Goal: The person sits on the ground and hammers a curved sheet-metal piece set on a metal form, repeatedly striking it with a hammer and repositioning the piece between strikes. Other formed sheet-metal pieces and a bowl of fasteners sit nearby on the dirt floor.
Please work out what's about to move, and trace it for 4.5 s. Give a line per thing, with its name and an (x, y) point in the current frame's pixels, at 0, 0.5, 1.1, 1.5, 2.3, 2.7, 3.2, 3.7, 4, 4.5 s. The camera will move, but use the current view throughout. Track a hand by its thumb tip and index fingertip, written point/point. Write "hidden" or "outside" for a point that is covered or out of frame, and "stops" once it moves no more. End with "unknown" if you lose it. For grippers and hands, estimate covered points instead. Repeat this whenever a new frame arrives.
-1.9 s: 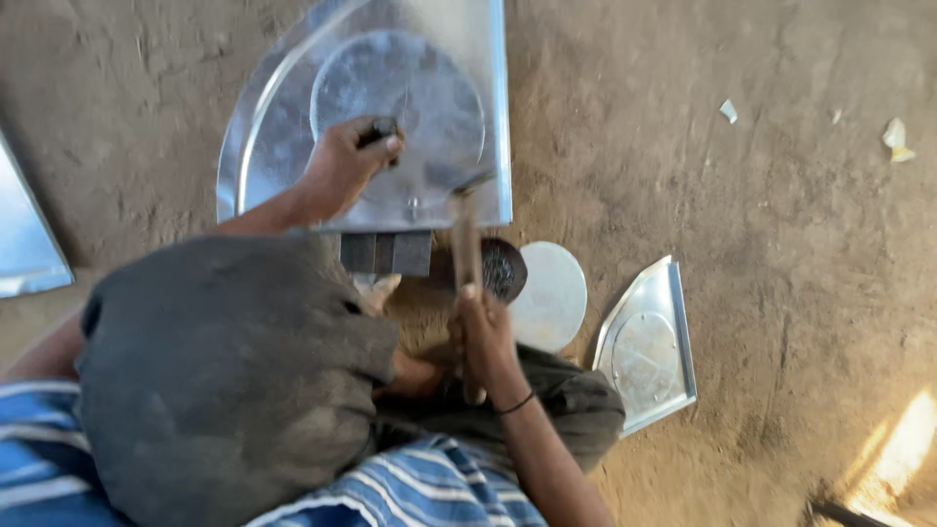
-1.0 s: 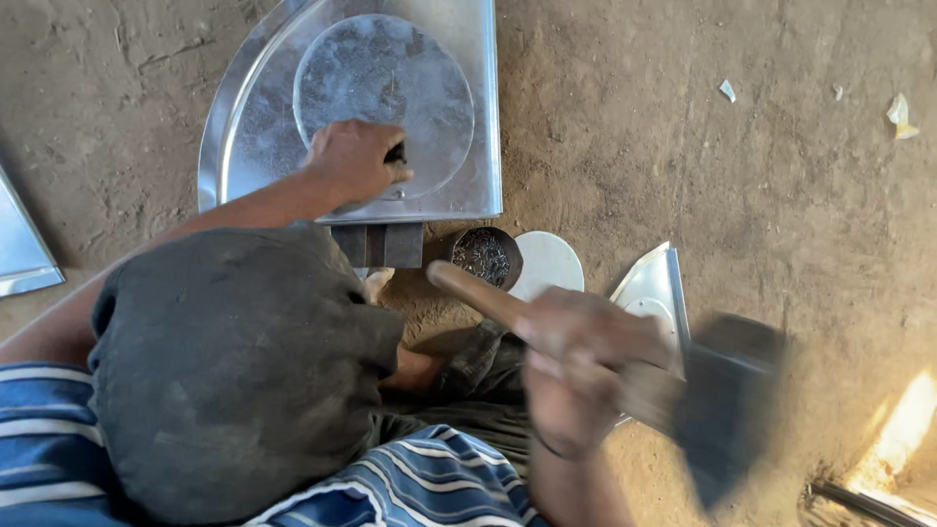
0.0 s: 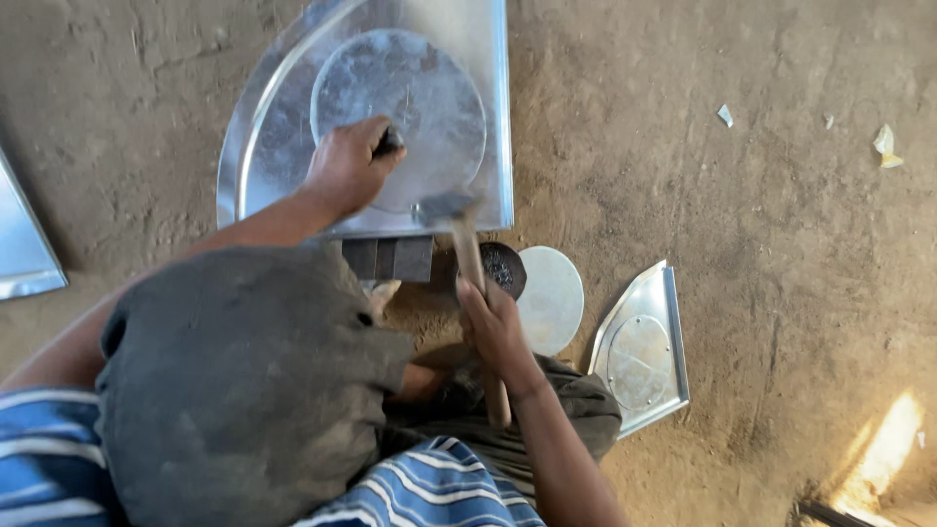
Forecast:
large quarter-circle metal tray with riveted disc: (387, 111) (392, 123) (393, 133) (397, 129) (427, 151) (404, 136) (400, 120) (409, 118) (446, 79) (444, 77)
wooden-handled hammer: (473, 285) (458, 360) stops
short steel punch: (389, 143) (406, 179) (407, 192) (407, 191) (367, 159) (334, 151) (278, 144) (339, 158) (387, 169) (393, 163)
left hand: (409, 151)/(393, 138) (435, 204)/(407, 170) (442, 201)/(413, 177) (445, 199)/(418, 173) (406, 183)/(396, 171) (358, 157)/(363, 149) (298, 142)/(275, 122) (343, 284)/(398, 253) (388, 206)/(436, 171) (368, 213)/(445, 160)
right hand: (470, 290)/(470, 299) (452, 356)/(452, 346) (484, 274)/(483, 260) (479, 269)/(478, 255) (538, 296)/(540, 296) (472, 302)/(474, 302) (443, 313)/(440, 307) (439, 274)/(441, 268) (416, 203)/(419, 198) (413, 205)/(417, 189)

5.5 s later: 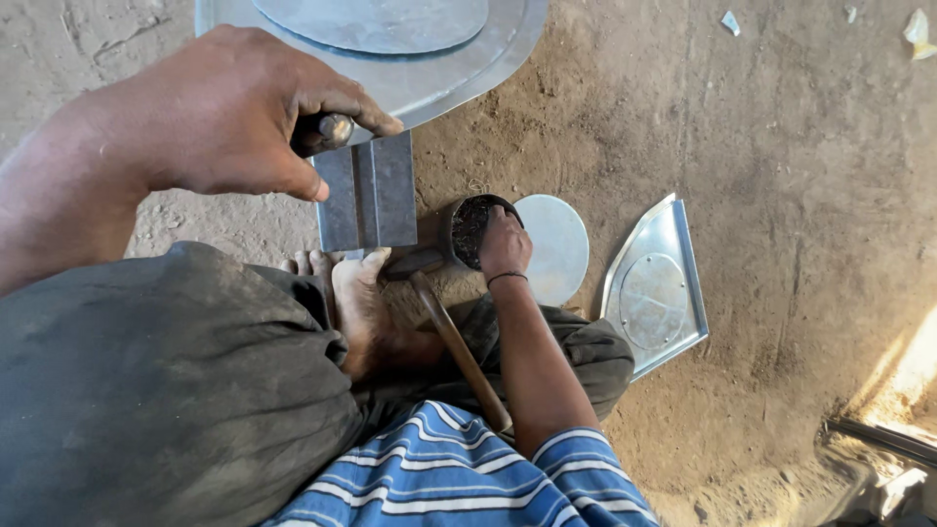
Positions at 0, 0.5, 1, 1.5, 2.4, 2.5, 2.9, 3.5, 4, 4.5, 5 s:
large quarter-circle metal tray with riveted disc: (373, 26) (375, 29) (369, 28) (355, 11) (371, 79) (371, 80) (362, 84) (367, 76) (369, 77) (358, 70) (358, 70)
wooden-handled hammer: (447, 328) (447, 328) (447, 328) (447, 328) (447, 328) (447, 328) (432, 319) (444, 225) (422, 225) (475, 260) (831, 309)
short steel punch: (325, 132) (326, 132) (329, 128) (331, 131) (340, 142) (341, 143) (344, 146) (356, 129) (357, 129) (312, 62) (380, 132)
left hand: (322, 204)/(375, 126) (318, 206)/(371, 130) (315, 202)/(384, 119) (306, 181)/(378, 122) (332, 270)/(385, 243) (329, 278)/(391, 240) (367, 163)/(371, 138) (372, 150)/(366, 121) (372, 157)/(354, 133) (360, 70)/(360, 69) (398, 150)/(395, 129)
right hand: (493, 212)/(491, 210) (499, 215)/(492, 212) (437, 207)/(434, 199) (368, 150)/(375, 134) (426, 177)/(422, 182) (424, 179)/(421, 187) (426, 331)/(444, 299) (453, 250)/(468, 196) (436, 244)/(443, 194) (467, 282)/(466, 271) (775, 323)/(715, 307)

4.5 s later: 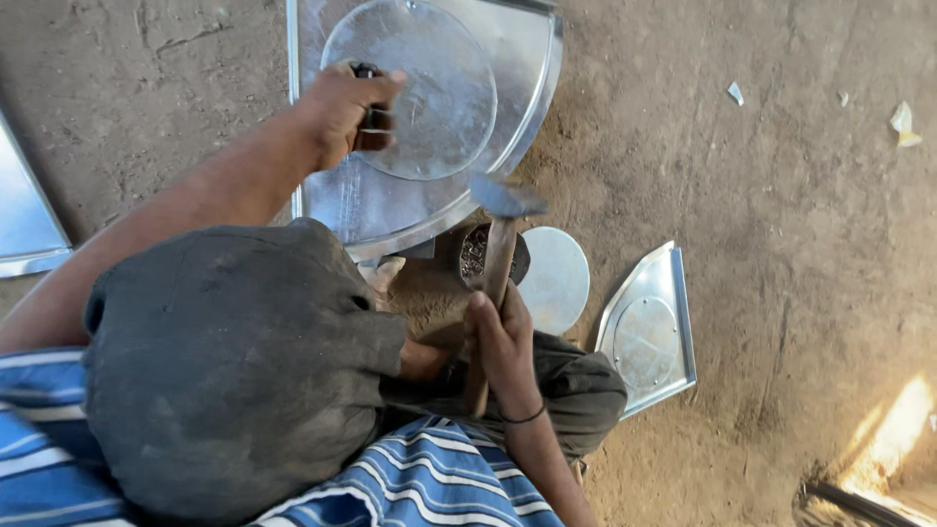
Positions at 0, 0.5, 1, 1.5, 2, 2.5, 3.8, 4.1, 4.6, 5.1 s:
large quarter-circle metal tray with riveted disc: (410, 102) (410, 102) (410, 102) (410, 102) (407, 94) (406, 79) stops
wooden-handled hammer: (496, 275) (810, 345) (488, 265) (465, 275) (689, 404) (559, 214) outside (462, 247) (454, 241) (479, 201)
short steel punch: (366, 85) (416, 153) (413, 162) (413, 167) (366, 132) (363, 108) (369, 115) stops
left hand: (407, 97)/(406, 95) (429, 171)/(429, 152) (426, 179)/(429, 154) (429, 188)/(430, 163) (386, 164)/(363, 128) (389, 145)/(362, 104) (392, 152)/(366, 113) (389, 152)/(364, 105) (387, 143)/(363, 102) (391, 154)/(366, 114)
right hand: (479, 298)/(478, 289) (762, 356)/(710, 338) (499, 277)/(494, 305) (455, 290)/(461, 314) (581, 360)/(579, 366) (540, 262)/(533, 289) (778, 263)/(735, 270) (461, 254)/(462, 284) (464, 235)/(451, 277) (500, 239)/(499, 260)

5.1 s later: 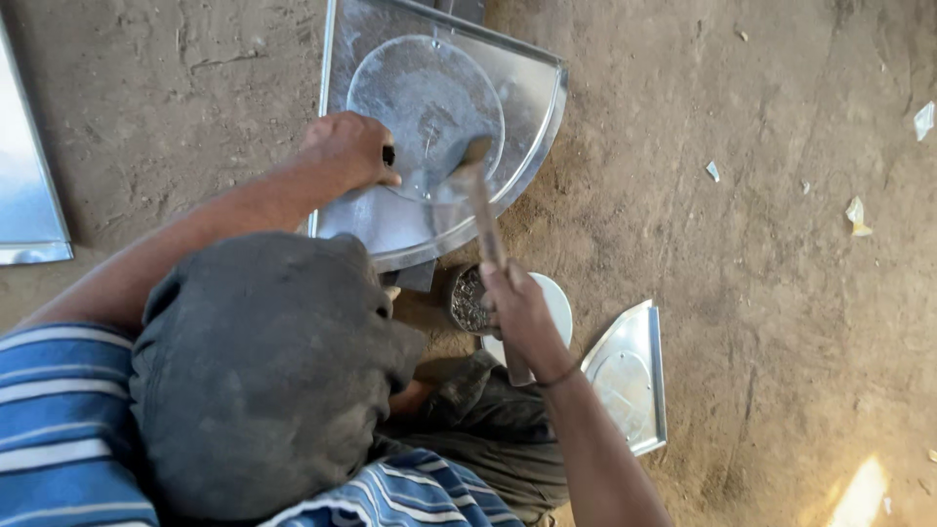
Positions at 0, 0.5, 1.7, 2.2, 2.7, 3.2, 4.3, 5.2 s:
wooden-handled hammer: (489, 242) (504, 258) (509, 250) (505, 285) (491, 295) (479, 282) (599, 287) (579, 309)
short steel punch: (388, 154) (387, 157) (386, 158) (385, 155) (430, 174) (422, 191) (434, 173) hidden
left hand: (404, 190)/(385, 152) (401, 187)/(382, 152) (405, 192)/(387, 148) (405, 192)/(386, 154) (449, 192)/(443, 176) (437, 208)/(438, 191) (436, 179)/(426, 120) (403, 165)/(408, 133)
right hand: (494, 275)/(492, 294) (486, 287)/(480, 299) (493, 281)/(484, 297) (491, 289)/(480, 309) (490, 322)/(480, 337) (481, 298)/(478, 324) (601, 321)/(544, 320) (526, 323)/(508, 319)

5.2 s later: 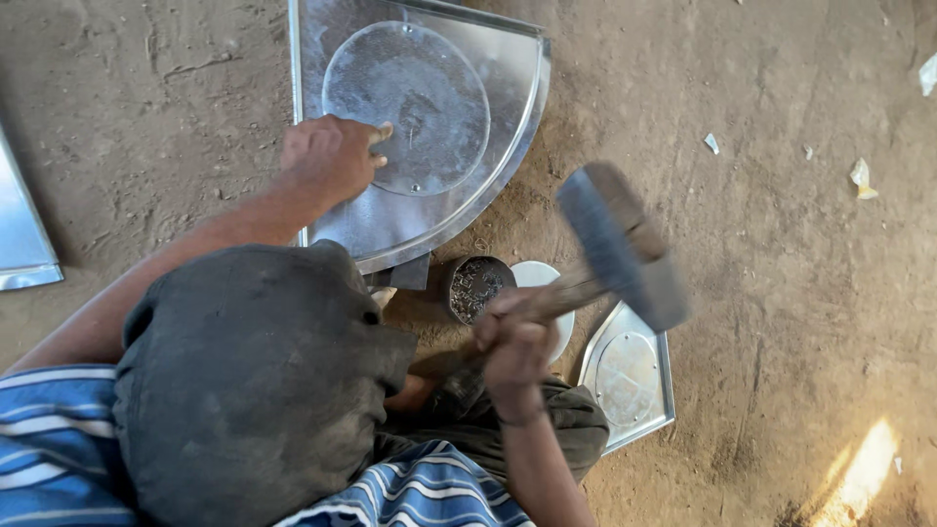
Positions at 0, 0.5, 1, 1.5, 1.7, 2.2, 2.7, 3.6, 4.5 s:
wooden-handled hammer: (564, 296) (470, 260) (460, 241) (482, 331) (450, 355) (438, 371) (426, 344) (453, 250) (483, 226)
left hand: (384, 162)/(387, 130) (383, 156)/(383, 124) (382, 157)/(377, 129) (402, 161)/(387, 125) (430, 191)/(396, 159) (438, 190)/(399, 169) (398, 172)/(391, 152) (396, 180)/(390, 148) (398, 182)/(386, 153)
right hand: (512, 313)/(495, 310) (462, 272)/(455, 286) (457, 262)/(456, 289) (468, 342)/(470, 361) (449, 388)/(451, 379) (477, 288)/(476, 288) (419, 352)/(433, 333) (455, 255)/(454, 264) (471, 242)/(466, 252)

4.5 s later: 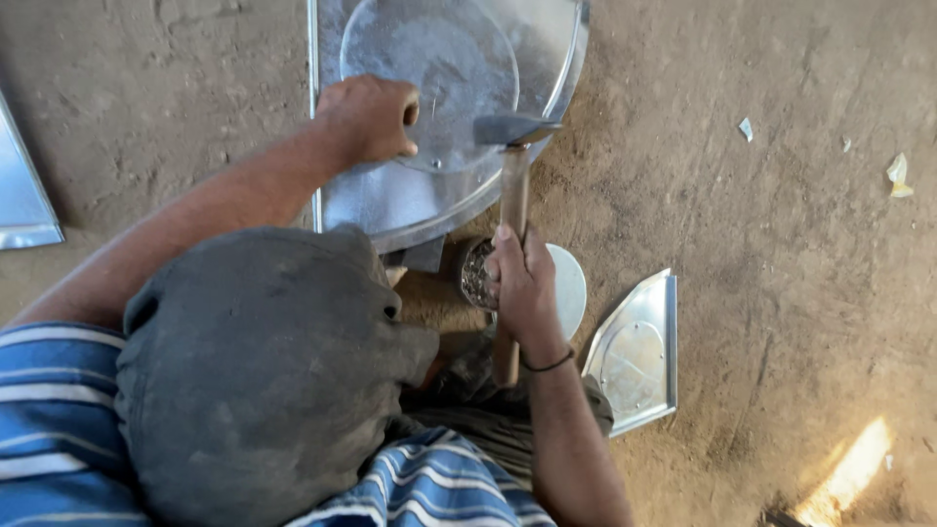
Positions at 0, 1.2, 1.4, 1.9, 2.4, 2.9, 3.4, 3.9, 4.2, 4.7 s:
large quarter-circle metal tray with riveted disc: (429, 88) (431, 95) (430, 99) (446, 110) (436, 141) (448, 90) (433, 138) stops
wooden-handled hammer: (512, 220) (469, 355) stops
short steel punch: hidden hidden hidden hidden hidden hidden hidden hidden (310, 185) (388, 151)
left hand: (416, 157)/(404, 125) (430, 164)/(398, 123) (361, 147)/(351, 104) (361, 211)/(376, 166) (381, 251)/(374, 230) (405, 172)/(379, 160) (401, 220)/(375, 212) (397, 240)/(375, 226) (345, 133)/(341, 143) (383, 177)/(396, 173)
right hand: (493, 230)/(487, 239) (493, 259)/(492, 262) (489, 262)/(491, 259) (502, 268)/(501, 264) (511, 308)/(514, 305) (425, 199)/(437, 191) (474, 226)/(469, 225) (471, 224)/(467, 225) (472, 253)/(459, 259) (456, 374)/(466, 374)

